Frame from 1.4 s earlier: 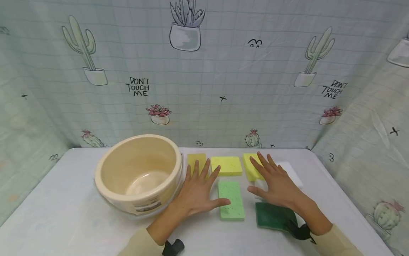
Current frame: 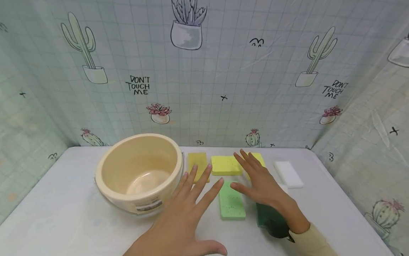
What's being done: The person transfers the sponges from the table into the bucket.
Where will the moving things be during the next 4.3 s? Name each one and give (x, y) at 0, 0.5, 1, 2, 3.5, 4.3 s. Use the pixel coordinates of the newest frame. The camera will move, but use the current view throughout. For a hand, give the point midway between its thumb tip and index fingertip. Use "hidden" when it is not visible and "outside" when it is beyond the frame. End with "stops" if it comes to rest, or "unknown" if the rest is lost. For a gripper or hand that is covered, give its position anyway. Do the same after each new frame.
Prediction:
left hand: (224, 216) (181, 193) (139, 169) (109, 158) stops
right hand: (232, 170) (214, 170) (199, 169) (195, 172) (196, 173) (199, 171)

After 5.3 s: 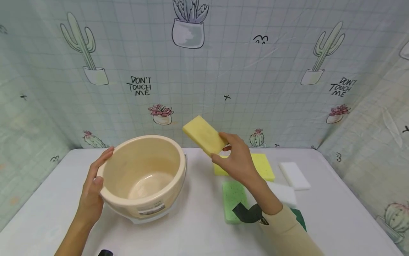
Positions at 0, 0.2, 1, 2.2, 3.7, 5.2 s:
mustard yellow sponge: (204, 136) (196, 135) (152, 151) (140, 161) (153, 190) (153, 190)
right hand: (214, 145) (207, 144) (166, 155) (153, 160) (178, 151) (235, 158)

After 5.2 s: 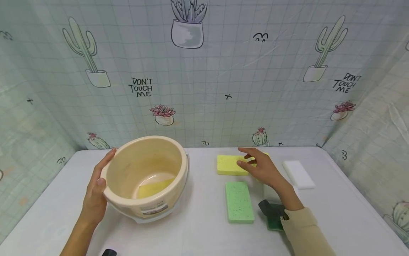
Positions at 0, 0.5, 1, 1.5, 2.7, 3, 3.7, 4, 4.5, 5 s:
bright yellow sponge: (233, 165) (233, 165) (234, 165) (233, 166) (230, 166) (229, 164) (226, 150) (222, 145) (208, 140) (179, 145)
right hand: (237, 157) (237, 162) (239, 165) (240, 167) (239, 168) (239, 165) (238, 154) (234, 149) (221, 144) (195, 147)

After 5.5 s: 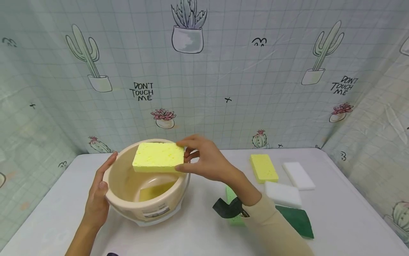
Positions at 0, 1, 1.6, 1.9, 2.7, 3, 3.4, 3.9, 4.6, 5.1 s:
bright yellow sponge: (158, 157) (140, 176) (139, 178) (140, 178) (158, 188) stops
right hand: (175, 157) (154, 173) (153, 176) (153, 175) (164, 167) (174, 165) (189, 163) (215, 163) (261, 164) (263, 169)

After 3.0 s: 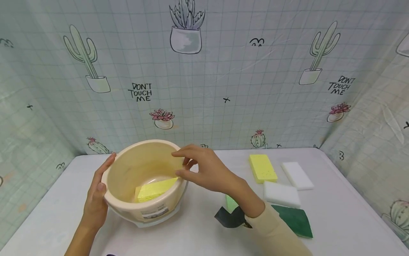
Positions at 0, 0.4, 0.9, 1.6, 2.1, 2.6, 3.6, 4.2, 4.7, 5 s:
bright yellow sponge: (263, 169) (263, 169) (263, 169) (263, 169) (263, 169) (257, 166) (258, 166) (257, 165) (249, 165) (249, 162)
right hand: (173, 166) (188, 163) (214, 163) (260, 164) (262, 168) (265, 171) (265, 175) (266, 175) (262, 174) (262, 172)

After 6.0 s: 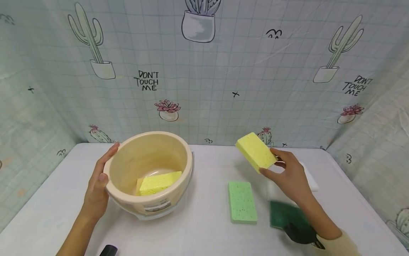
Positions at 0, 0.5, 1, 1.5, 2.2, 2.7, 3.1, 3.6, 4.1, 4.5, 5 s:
bright yellow sponge: (256, 152) (243, 146) (225, 143) (206, 144) (171, 151) (149, 158) (144, 163) (141, 169) (141, 170) (146, 178) (150, 184)
right hand: (265, 160) (252, 154) (236, 152) (217, 153) (185, 157) (166, 162) (157, 166) (154, 171) (152, 166) (155, 162) (168, 158)

